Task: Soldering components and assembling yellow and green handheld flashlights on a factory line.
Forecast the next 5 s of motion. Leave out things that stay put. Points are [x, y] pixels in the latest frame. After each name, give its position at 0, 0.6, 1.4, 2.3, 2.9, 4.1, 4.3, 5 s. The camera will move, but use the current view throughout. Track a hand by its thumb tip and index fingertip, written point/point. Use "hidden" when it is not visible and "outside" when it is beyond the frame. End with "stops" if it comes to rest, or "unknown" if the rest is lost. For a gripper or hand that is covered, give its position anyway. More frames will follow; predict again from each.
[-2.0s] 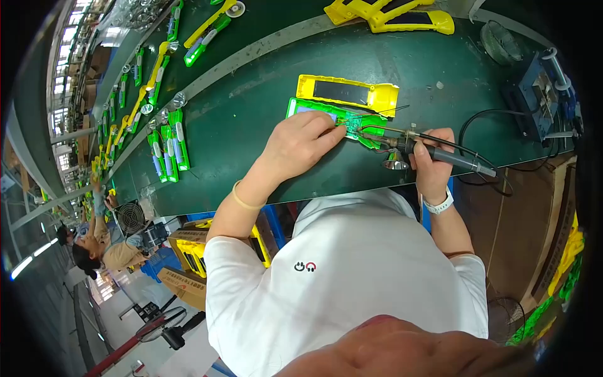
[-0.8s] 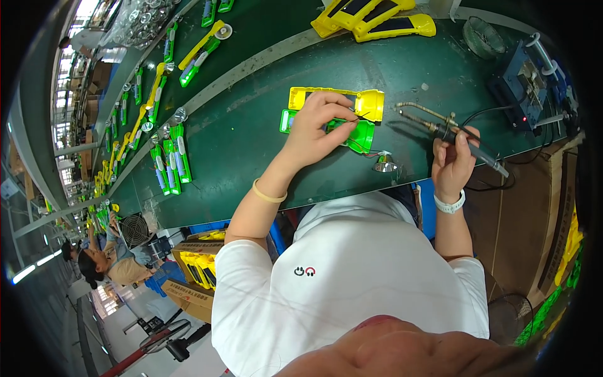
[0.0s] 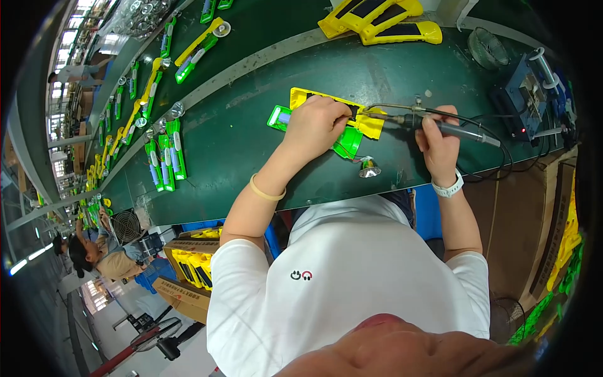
soldering iron with solder feeder: [432, 124] [418, 136] [440, 130] [422, 117] [380, 122] [401, 19] [473, 85] [456, 146]
green flashlight body with battery and reflector: [316, 131] [315, 132] [316, 130] [324, 142] [317, 134] [317, 134] [317, 134] [306, 110]
yellow flashlight cover with solar panel: [337, 110] [339, 111] [339, 111] [349, 117] [330, 111] [344, 117] [344, 114] [310, 90]
left hand: [344, 118]/[346, 113] [345, 118]/[344, 113] [345, 117]/[346, 113] [331, 122]/[327, 110] [304, 108]/[306, 106] [305, 111]/[307, 107] [304, 109]/[305, 107] [284, 115]/[275, 92]
right hand: [425, 117]/[434, 113] [399, 133]/[411, 124] [424, 124]/[435, 115] [411, 112]/[420, 104] [361, 120]/[375, 113] [397, 17]/[396, 6] [484, 107]/[466, 79] [470, 157]/[458, 132]

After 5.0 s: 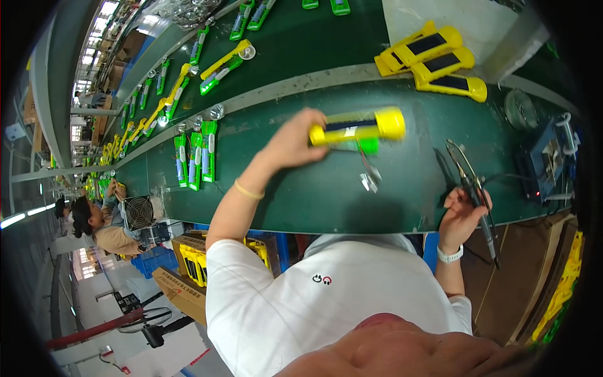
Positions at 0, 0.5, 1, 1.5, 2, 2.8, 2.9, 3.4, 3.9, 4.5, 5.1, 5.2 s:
soldering iron with solder feeder: [476, 200] [473, 204] [477, 199] [481, 203] [483, 202] [479, 208] [472, 202] [437, 173] [431, 175] [434, 173] [436, 178] [435, 178]
green flashlight body with battery and reflector: [347, 144] [274, 53] stops
yellow flashlight cover with solar panel: [356, 127] [282, 37] stops
green flashlight body with battery and reflector: [261, 13] [261, 10] [348, 126] [359, 149] [359, 149] [352, 158] [352, 158] [354, 158] stops
yellow flashlight cover with solar panel: [424, 45] [424, 45] [424, 45] [436, 44] [363, 130] stops
left hand: [324, 144]/[320, 120] [262, 21]/[248, 18] [319, 138]/[313, 124] [408, 60]/[411, 37] [321, 89]/[318, 87] [324, 158]/[324, 142] [331, 156]/[332, 143] [359, 165]/[358, 159] [357, 163]/[355, 156] [357, 161]/[358, 155] [351, 172]/[351, 164] [351, 165]/[356, 159]
right hand: [486, 212]/[479, 187] [485, 217]/[473, 196] [486, 212]/[479, 187] [490, 212]/[485, 189] [493, 213]/[485, 189] [485, 211]/[480, 194] [473, 198]/[473, 186] [426, 169]/[434, 162] [414, 173]/[425, 166] [423, 170]/[432, 166] stops

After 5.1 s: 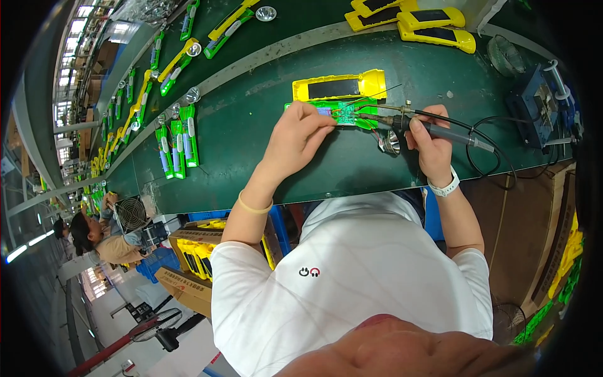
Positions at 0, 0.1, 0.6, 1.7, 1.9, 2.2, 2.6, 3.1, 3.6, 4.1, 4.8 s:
soldering iron with solder feeder: [424, 127] [423, 128] [418, 126] [427, 62] [410, 62] [426, 96] [429, 122] [426, 124] [415, 89] [427, 119] [437, 119]
green flashlight body with battery and reflector: [332, 115] [332, 114] [332, 114] [332, 113] [331, 114] [324, 124] stops
yellow flashlight cover with solar panel: [339, 88] [339, 88] [339, 88] [339, 88] [339, 88] [338, 99] stops
left hand: [330, 131]/[328, 123] [330, 124]/[333, 117] [328, 127]/[338, 121] [374, 113]/[377, 100] [357, 105]/[359, 95] [349, 108]/[348, 104] [349, 109]/[348, 108] [349, 107]/[347, 105] stops
right hand: [412, 122]/[421, 118] [411, 123]/[420, 119] [400, 123]/[411, 119] [421, 54]/[419, 51] [406, 56]/[404, 53] [415, 88]/[417, 82] [414, 119]/[425, 113] [408, 120]/[420, 116] [398, 84]/[401, 78] [410, 114]/[419, 111] [419, 112]/[428, 108]

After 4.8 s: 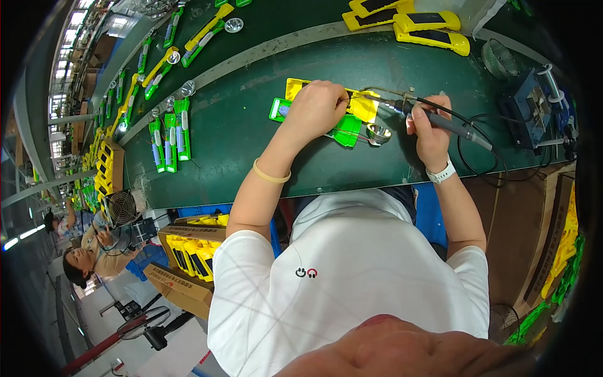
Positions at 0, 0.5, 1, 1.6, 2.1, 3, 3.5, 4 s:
soldering iron with solder feeder: [430, 117] [410, 88] [417, 97] [380, 98] [365, 99] [454, 63] [364, 89] [365, 87]
left hand: [345, 103]/[342, 100] [347, 104]/[343, 100] [343, 112]/[335, 98] [301, 98]/[303, 95] stops
right hand: [412, 110]/[421, 106] [394, 82]/[394, 80] [401, 88]/[400, 86] [364, 97]/[375, 92] [352, 100]/[361, 95] [432, 53]/[436, 46] [350, 94]/[360, 88] [349, 92]/[359, 88]

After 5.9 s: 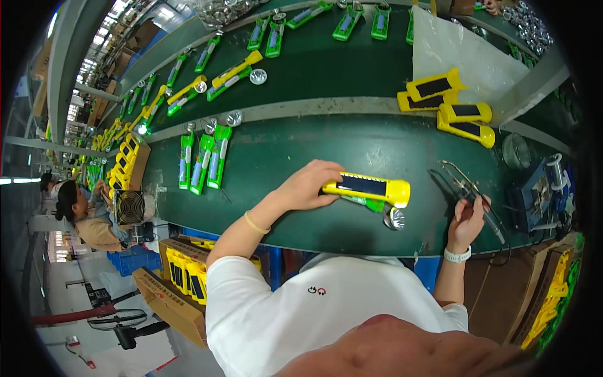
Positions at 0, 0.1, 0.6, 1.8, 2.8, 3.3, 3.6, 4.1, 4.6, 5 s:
soldering iron with solder feeder: [474, 201] [475, 200] [476, 204] [491, 212] [437, 224] [414, 220] [416, 218] [424, 220] [422, 221] [417, 222]
green flashlight body with battery and reflector: [356, 198] [348, 125] [306, 83] stops
yellow flashlight cover with solar panel: [366, 188] [351, 105] [321, 98] stops
green flashlight body with battery and reflector: [274, 40] [274, 40] [270, 30] [411, 188] [345, 195] stops
yellow flashlight cover with solar panel: [434, 87] [434, 87] [434, 87] [426, 166] [364, 172] stops
left hand: [334, 192]/[340, 172] [328, 131]/[325, 111] [273, 42]/[259, 39] [380, 158]/[394, 147] [346, 208]/[349, 202] [347, 203]/[347, 198] [346, 203]/[347, 199] [334, 204]/[328, 190] [338, 206]/[350, 202] [337, 207]/[352, 203]
right hand: [480, 196]/[476, 193] [481, 199]/[476, 194] [480, 197]/[474, 195] [497, 214]/[495, 206] [441, 221]/[440, 211] [399, 215]/[407, 212] [404, 213]/[411, 208] [412, 214]/[419, 209] [409, 216]/[419, 210] [404, 218]/[412, 213]

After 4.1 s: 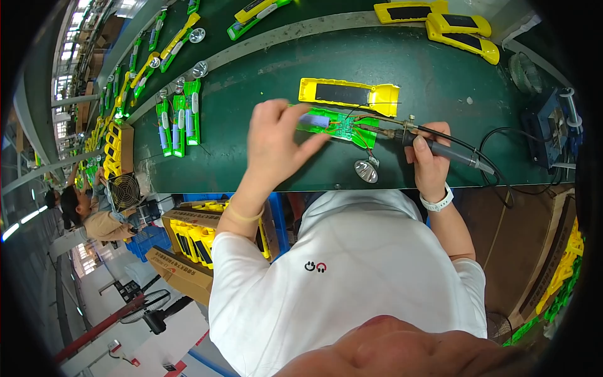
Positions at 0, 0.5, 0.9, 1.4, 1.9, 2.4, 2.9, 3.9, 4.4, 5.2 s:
soldering iron with solder feeder: [429, 145] [427, 147] [421, 149] [437, 147] [462, 115] [449, 121] [429, 123] [432, 104] [412, 107] [381, 107]
yellow flashlight cover with solar panel: [348, 95] [348, 95] [348, 95] [348, 95] [348, 95] [344, 105] [345, 107] [349, 105] [344, 101] [340, 101]
left hand: [317, 137]/[306, 122] [323, 139]/[334, 131] [322, 141]/[338, 133] [325, 141]/[339, 133] [359, 115]/[357, 94] [352, 114]/[353, 110] [352, 115]/[354, 112] [347, 122]/[345, 110] [316, 112]/[314, 102] [307, 103]/[308, 98]
right hand: [413, 139]/[421, 133] [410, 141]/[421, 134] [404, 144]/[414, 138] [434, 142]/[439, 135] [458, 107]/[459, 98] [440, 114]/[445, 108] [410, 123]/[420, 116] [419, 98]/[423, 92] [395, 105]/[407, 96] [364, 109]/[373, 99]

